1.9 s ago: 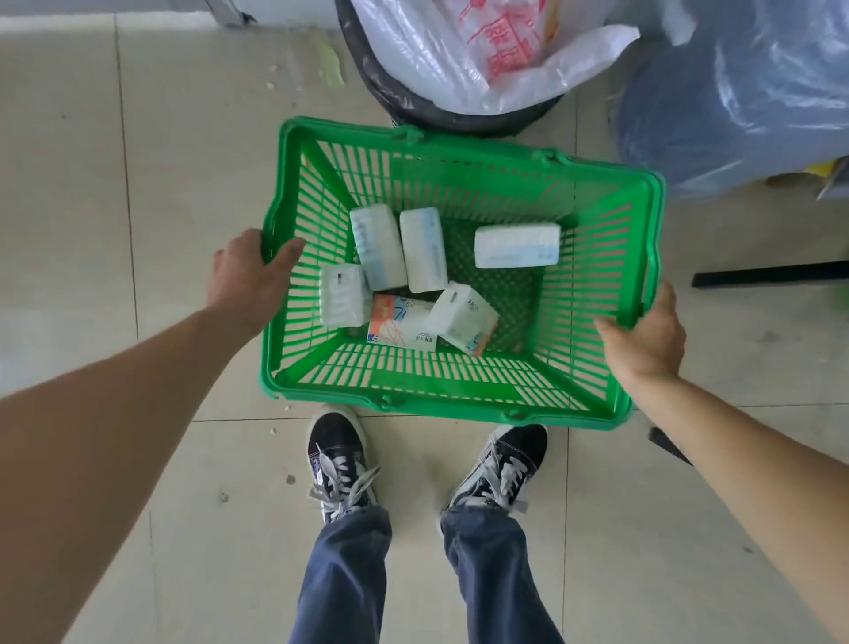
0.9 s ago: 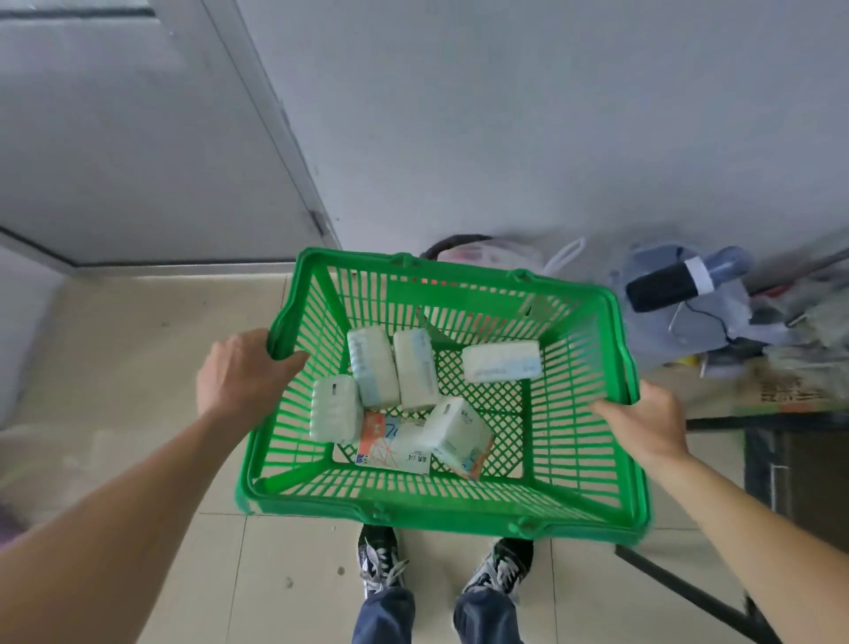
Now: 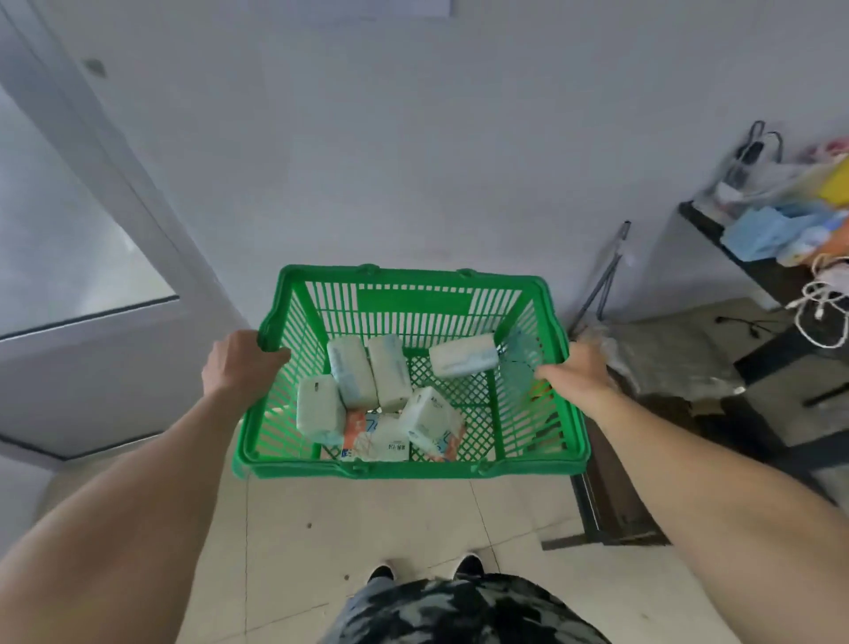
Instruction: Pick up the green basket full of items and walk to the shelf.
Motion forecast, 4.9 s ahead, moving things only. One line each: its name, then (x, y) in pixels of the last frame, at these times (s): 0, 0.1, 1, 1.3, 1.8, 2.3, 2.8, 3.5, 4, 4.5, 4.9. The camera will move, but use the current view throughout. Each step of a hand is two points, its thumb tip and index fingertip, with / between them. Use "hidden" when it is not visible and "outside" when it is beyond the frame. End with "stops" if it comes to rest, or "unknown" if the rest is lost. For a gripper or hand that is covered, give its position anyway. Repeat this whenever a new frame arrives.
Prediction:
green plastic shopping basket: (414, 374) (423, 392) (582, 624) outside outside outside outside outside outside hidden hidden
white and pale blue tissue pack: (320, 409) (331, 415) (489, 526) outside outside outside outside outside outside outside outside
orange and white tissue pack: (432, 424) (439, 439) outside outside outside outside outside outside outside hidden hidden
white and pale blue tissue pack: (352, 370) (364, 381) (544, 526) outside outside outside outside outside outside hidden hidden
white and pale blue tissue pack: (463, 355) (477, 373) outside outside outside outside outside outside hidden hidden hidden
orange and white tissue pack: (377, 436) (383, 449) (507, 616) outside outside outside outside outside outside hidden hidden
white and pale blue tissue pack: (389, 370) (400, 383) (574, 572) outside outside outside outside outside outside hidden hidden
left hand: (285, 355)/(266, 369) (301, 363)/(283, 377) (511, 454)/(484, 457) (631, 575)/(597, 566) outside outside outside outside outside outside unknown
right hand: (534, 378)/(547, 374) (545, 401)/(561, 395) outside outside outside outside outside unknown

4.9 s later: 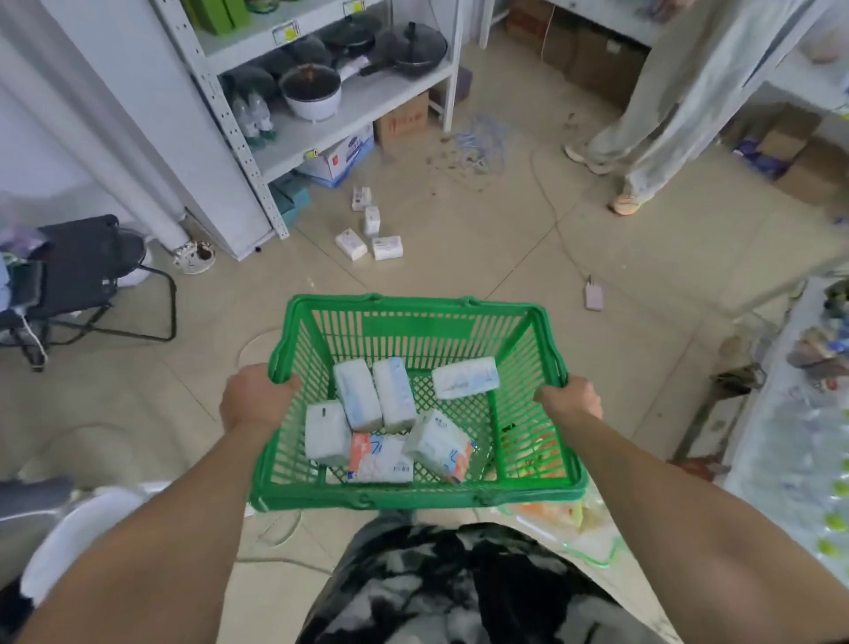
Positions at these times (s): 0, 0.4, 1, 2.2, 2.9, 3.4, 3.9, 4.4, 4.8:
green plastic shopping basket: (418, 404) (428, 297) (443, 190) (478, 37) outside outside (443, 51) (427, 113) (418, 135)
white and pale blue tissue pack: (326, 432) (341, 318) (371, 213) (423, 66) (442, 32) (431, 41) (424, 90) (415, 146) (407, 166)
orange and white tissue pack: (439, 445) (439, 352) (453, 248) (485, 99) (491, 44) (473, 43) (456, 86) (443, 141) (433, 160)
white and pale blue tissue pack: (357, 393) (371, 285) (396, 182) (442, 38) (449, 1) (432, 13) (421, 67) (413, 127) (405, 148)
white and pale blue tissue pack: (466, 377) (470, 307) (479, 225) (497, 95) (483, 46) (459, 46) (443, 87) (433, 137) (424, 155)
orange and white tissue pack: (381, 458) (386, 337) (410, 219) (458, 60) (477, 12) (460, 18) (445, 71) (433, 130) (423, 151)
white and pale blue tissue pack: (394, 392) (404, 297) (422, 200) (459, 60) (460, 18) (441, 25) (428, 74) (419, 132) (411, 151)
left hand: (297, 379)/(286, 397) (321, 275)/(309, 288) (352, 182)/(342, 193) (399, 51)/(392, 52) (411, 21)/(412, 25) (402, 41)/(405, 45) (399, 90)/(401, 96) (393, 145)/(394, 150) (388, 164)/(386, 172)
right hand: (539, 394)/(548, 392) (533, 320)/(542, 322) (535, 223)/(541, 225) (541, 76)/(549, 79) (525, 20)/(532, 20) (496, 14)/(502, 9) (473, 59)/(477, 56) (457, 114)/(460, 111) (447, 135)/(452, 131)

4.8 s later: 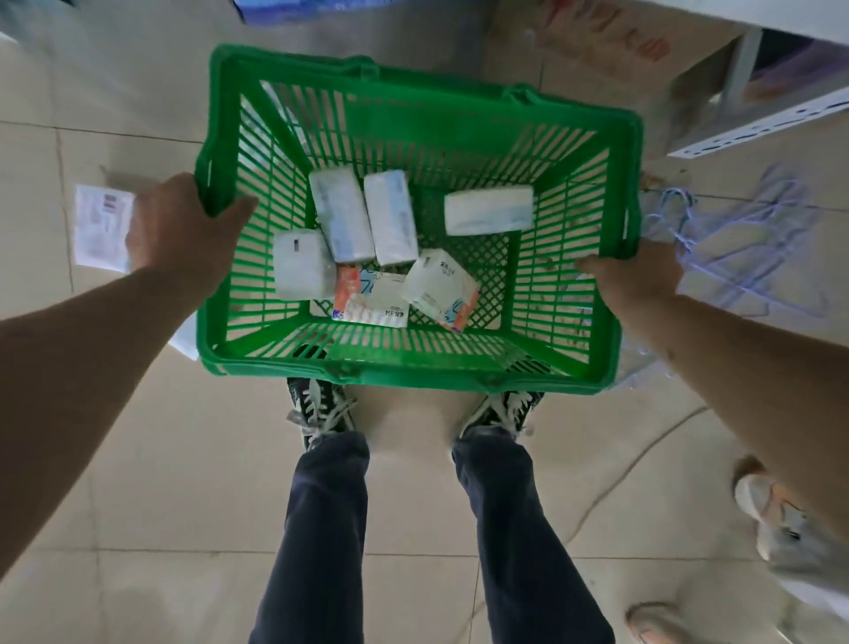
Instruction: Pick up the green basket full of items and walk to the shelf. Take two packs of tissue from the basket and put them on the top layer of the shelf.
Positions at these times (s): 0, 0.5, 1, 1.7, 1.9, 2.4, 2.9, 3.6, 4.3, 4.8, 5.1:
white and pale blue tissue pack: (304, 264) (303, 249) (315, 241) (336, 283) (340, 286) (359, 322) (262, 238) hidden hidden hidden hidden
orange and white tissue pack: (440, 288) (432, 268) (430, 270) (467, 281) (470, 289) (456, 311) (470, 261) hidden hidden hidden hidden
white and pale blue tissue pack: (341, 214) (336, 197) (343, 226) stops
white and pale blue tissue pack: (488, 210) (478, 195) stops
orange and white tissue pack: (371, 296) (364, 270) (382, 271) stops
white and pale blue tissue pack: (390, 216) (383, 199) (388, 222) stops
left hand: (254, 194)/(217, 215) (252, 193)/(208, 190) (334, 250)/(300, 210) (340, 298)/(309, 257) (334, 310)/(325, 272) (350, 347)/(341, 287) (279, 315)/(259, 259) unknown
right hand: (574, 255)/(598, 264) (553, 245)/(590, 245) (431, 284)/(446, 240) (448, 290)/(477, 260) (449, 279)/(479, 262) (437, 297)/(450, 286) (416, 213)/(469, 189) unknown

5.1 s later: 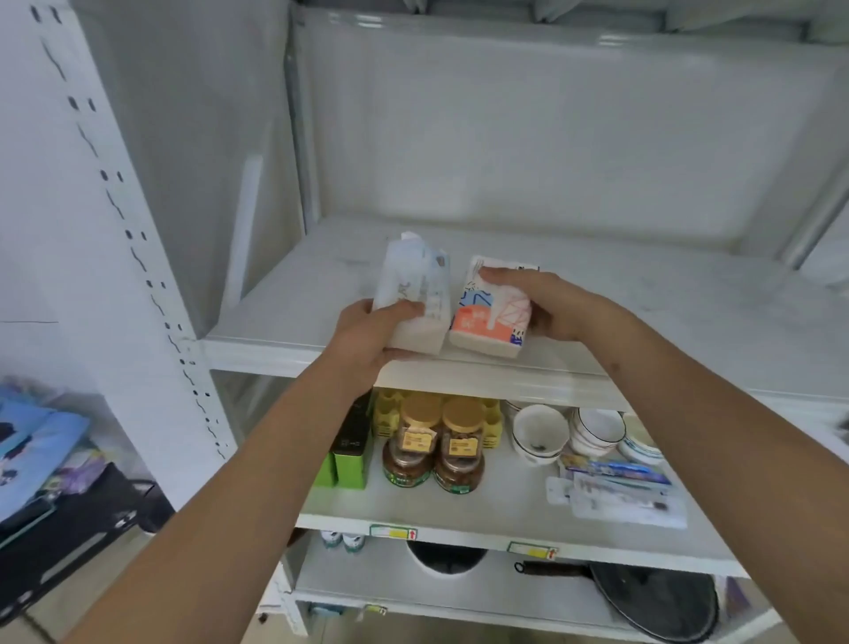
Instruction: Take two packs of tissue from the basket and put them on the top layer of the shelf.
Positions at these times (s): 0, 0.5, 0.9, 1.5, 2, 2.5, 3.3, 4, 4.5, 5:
white and pale blue tissue pack: (414, 293) (421, 281) (412, 282) (412, 255) (407, 242) stops
orange and white tissue pack: (494, 307) (475, 298) (478, 296) (462, 264) (454, 251) stops
left hand: (423, 308)/(410, 303) (429, 280)/(408, 283) (415, 314)/(406, 275) (412, 282)/(402, 253) (411, 268)/(398, 244) (403, 302)/(363, 258) outside/(495, 591) outside outside outside
right hand: (477, 275)/(483, 289) (463, 249)/(483, 271) (482, 321)/(502, 285) (463, 279)/(472, 259) (453, 261)/(472, 245) (474, 305)/(501, 282) outside/(597, 617) outside outside outside

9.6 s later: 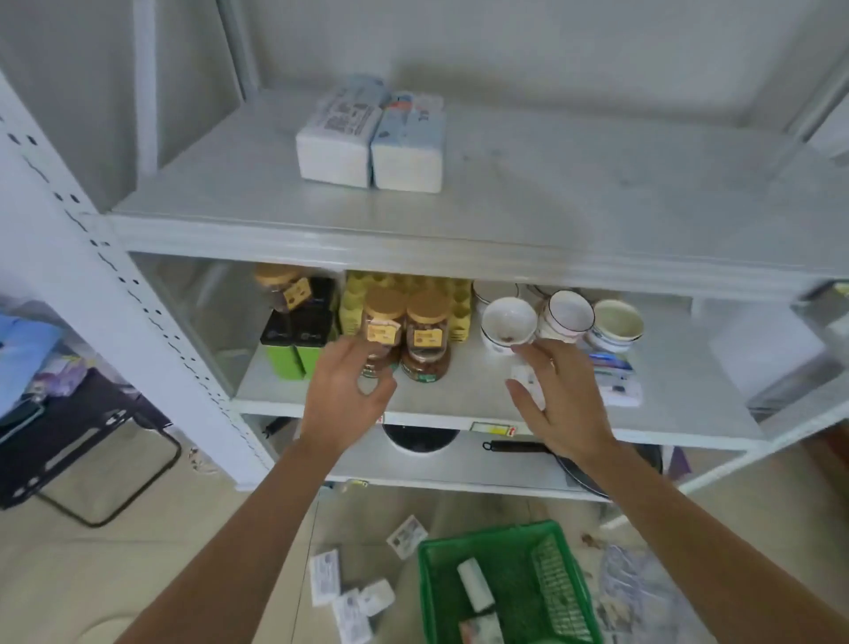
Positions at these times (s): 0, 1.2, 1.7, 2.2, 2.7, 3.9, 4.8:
orange and white tissue pack: (482, 629) (482, 629) (482, 629) (482, 627) (478, 619) (446, 517) (426, 371)
white and pale blue tissue pack: (475, 584) (475, 584) (475, 584) (477, 575) (507, 577) (490, 510) (509, 382)
left hand: (383, 372)/(381, 357) (479, 626)/(465, 595) (474, 630)/(461, 612) (487, 641)/(466, 614) (487, 632)/(465, 622) (458, 525)/(449, 527) (444, 373)/(425, 381)
right hand: (514, 378)/(520, 349) (503, 606)/(516, 595) (466, 577)/(479, 566) (461, 573)/(474, 550) (510, 573)/(507, 571) (475, 522)/(476, 502) (474, 376)/(467, 351)

